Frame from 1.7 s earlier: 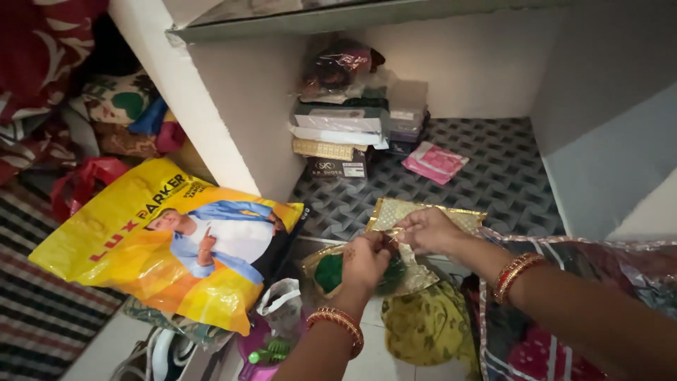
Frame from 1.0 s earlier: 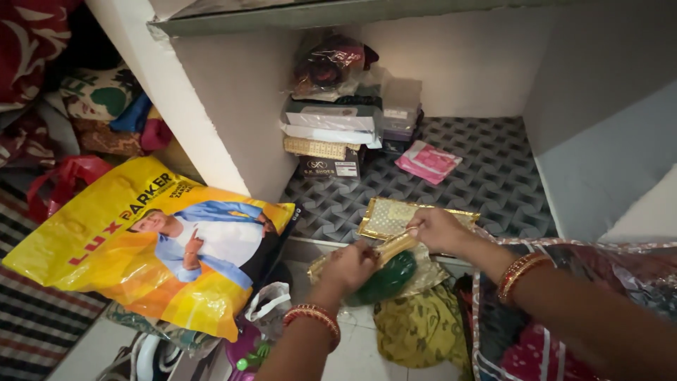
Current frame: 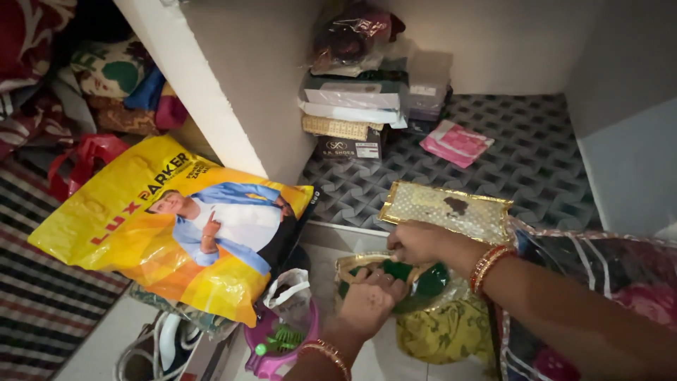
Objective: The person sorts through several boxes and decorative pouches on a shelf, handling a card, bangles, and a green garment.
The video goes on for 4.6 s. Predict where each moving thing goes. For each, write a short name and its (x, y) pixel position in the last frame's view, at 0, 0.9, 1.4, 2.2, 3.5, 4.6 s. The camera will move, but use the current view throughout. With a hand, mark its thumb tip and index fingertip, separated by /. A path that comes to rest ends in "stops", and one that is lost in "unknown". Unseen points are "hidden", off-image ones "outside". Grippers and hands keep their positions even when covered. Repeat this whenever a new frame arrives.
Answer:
gold-trimmed clear pouch with green garment: (404, 283) (402, 202) (415, 205) (407, 213) (406, 200) (408, 198)
left hand: (390, 300)/(397, 291) (392, 223)/(411, 208) (394, 209)/(409, 191) (411, 239)/(412, 222) (398, 219)/(408, 205) (404, 213)/(423, 202)
right hand: (396, 259)/(393, 250) (419, 188)/(416, 184) (423, 189)/(419, 185) (417, 203)/(425, 195) (408, 192)/(406, 182) (424, 226)/(420, 197)

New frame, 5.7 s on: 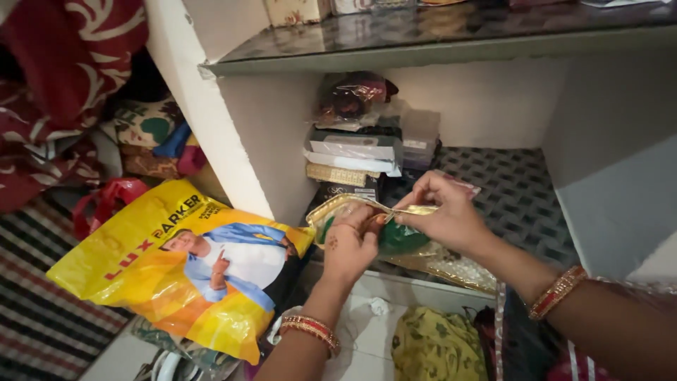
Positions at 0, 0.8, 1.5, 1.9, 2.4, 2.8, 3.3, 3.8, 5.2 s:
gold-trimmed clear pouch with green garment: (381, 225) (382, 222) (392, 235) (400, 247) (405, 254) (404, 260) (420, 253) (422, 242) (408, 236)
left hand: (373, 225)/(380, 214) (392, 217)/(388, 205) (363, 226)/(362, 222) (384, 244)/(381, 237) (380, 266)/(381, 255) (373, 274)/(369, 262) (369, 253)/(375, 252) (387, 270)/(380, 217) (389, 252)/(392, 233)
right hand: (401, 217)/(415, 199) (404, 209)/(422, 196) (411, 213)/(421, 203) (393, 261)/(390, 234) (401, 256)/(401, 241) (402, 258)/(399, 250) (395, 268)/(398, 227) (400, 254)/(398, 244) (409, 242)/(400, 224)

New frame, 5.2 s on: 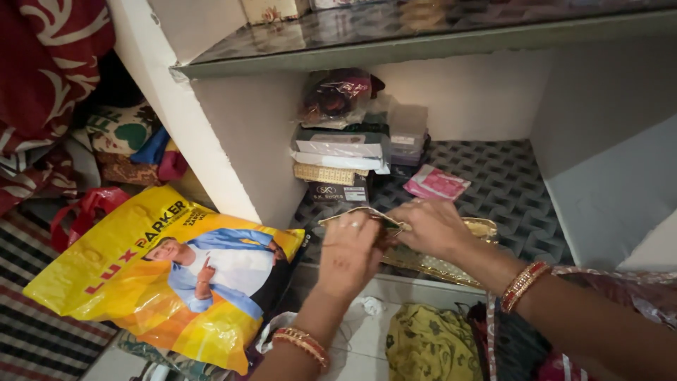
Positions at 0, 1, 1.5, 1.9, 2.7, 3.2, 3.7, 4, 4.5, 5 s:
gold-trimmed clear pouch with green garment: (396, 231) (394, 240) (389, 240) (368, 229) (364, 276) (365, 367) (358, 360) stops
flat gold pouch with bindi card: (439, 262) (439, 262) (439, 262) (439, 262) (439, 262) (439, 262) (441, 250) (402, 241) (364, 291) (355, 259)
left hand: (377, 249)/(379, 229) (364, 238)/(362, 231) (324, 226)/(318, 221) (329, 210)/(309, 224) (343, 246)/(347, 250) (349, 235)/(343, 238) (343, 251)/(335, 252) (335, 242)/(332, 253) (321, 246)/(304, 215) (357, 250)/(363, 235)
right hand: (398, 237)/(388, 218) (392, 252)/(403, 230) (390, 245)/(403, 219) (371, 209)/(383, 196) (359, 259)/(358, 256) (362, 339)/(360, 340) (436, 272)/(428, 240) (412, 232)/(406, 225) (372, 259)/(365, 258) (360, 235)/(353, 239)

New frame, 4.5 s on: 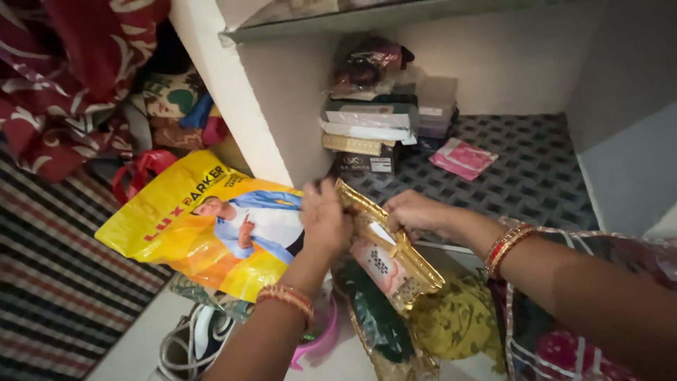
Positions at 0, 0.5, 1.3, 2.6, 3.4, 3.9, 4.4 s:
flat gold pouch with bindi card: (383, 248) (374, 219) (385, 240) (360, 285) stops
small pink packet: (463, 159) (463, 159) (463, 159) (463, 159) (454, 188) (376, 228) (254, 230)
left hand: (344, 214)/(329, 185) (377, 217)/(383, 203) (334, 211)/(327, 197) (404, 239)/(394, 211) (414, 250)/(396, 214) (359, 213)/(372, 209) (283, 183)/(268, 163)
right hand: (391, 227)/(385, 226) (380, 204)/(374, 209) (415, 248)/(404, 228) (427, 210)/(432, 190) (434, 210)/(440, 207) (384, 209)/(388, 204) (288, 221)/(297, 210)

